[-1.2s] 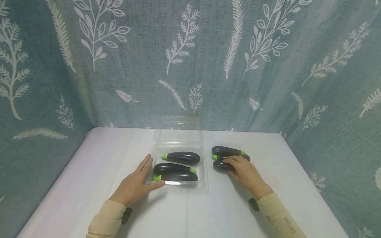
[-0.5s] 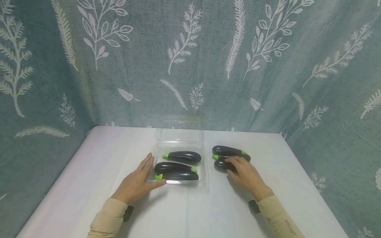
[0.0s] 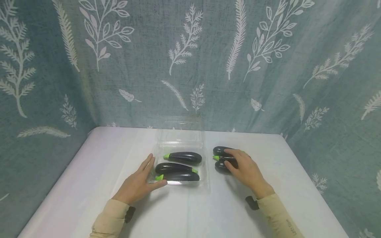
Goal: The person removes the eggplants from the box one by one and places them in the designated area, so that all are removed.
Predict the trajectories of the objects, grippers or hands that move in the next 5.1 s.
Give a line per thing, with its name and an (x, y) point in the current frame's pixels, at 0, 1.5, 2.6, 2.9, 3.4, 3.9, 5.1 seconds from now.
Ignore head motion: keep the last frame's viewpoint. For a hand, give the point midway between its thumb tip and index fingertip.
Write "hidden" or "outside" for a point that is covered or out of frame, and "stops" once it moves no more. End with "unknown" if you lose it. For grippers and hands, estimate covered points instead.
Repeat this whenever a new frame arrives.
dark purple eggplant with green stem: (184, 157) (184, 157) (183, 157) (183, 157) (182, 156) (182, 154) (192, 146)
right hand: (219, 156) (184, 151) (183, 156) (183, 156) (183, 155) (183, 154) (194, 147)

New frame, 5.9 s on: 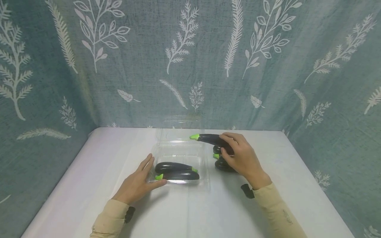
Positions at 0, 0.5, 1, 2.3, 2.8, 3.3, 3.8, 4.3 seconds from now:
dark purple eggplant with green stem: (213, 140) (228, 145) (235, 154) (236, 177) stops
right hand: (216, 142) (230, 147) (237, 157) (237, 177) (237, 177) (237, 174) (233, 168) (219, 162)

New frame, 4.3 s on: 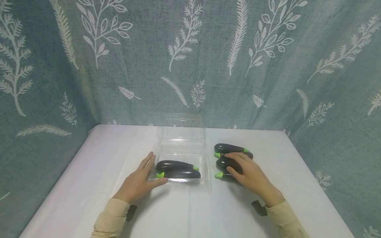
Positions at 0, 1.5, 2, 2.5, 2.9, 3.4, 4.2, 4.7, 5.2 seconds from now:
dark purple eggplant with green stem: (176, 165) (176, 165) (176, 165) (176, 165) (176, 165) (179, 158) (211, 147) (236, 154) (240, 172)
right hand: (221, 162) (170, 160) (166, 159) (166, 163) (166, 162) (170, 156) (203, 146) (228, 156) (230, 171)

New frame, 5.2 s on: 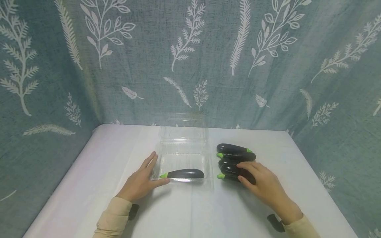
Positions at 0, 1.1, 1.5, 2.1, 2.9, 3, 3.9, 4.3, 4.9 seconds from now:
dark purple eggplant with green stem: (242, 172) (241, 185) stops
right hand: (233, 171) (230, 184) (229, 184) (232, 173) (218, 165) (215, 165) (189, 165) (183, 167) (182, 172)

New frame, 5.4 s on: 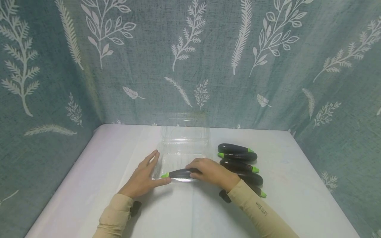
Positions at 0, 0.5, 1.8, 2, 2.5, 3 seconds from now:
dark purple eggplant with green stem: (185, 173) (188, 161) (230, 133) (233, 136) (234, 139) (233, 141)
right hand: (184, 171) (188, 160) (230, 133) (233, 134) (234, 137) (234, 139)

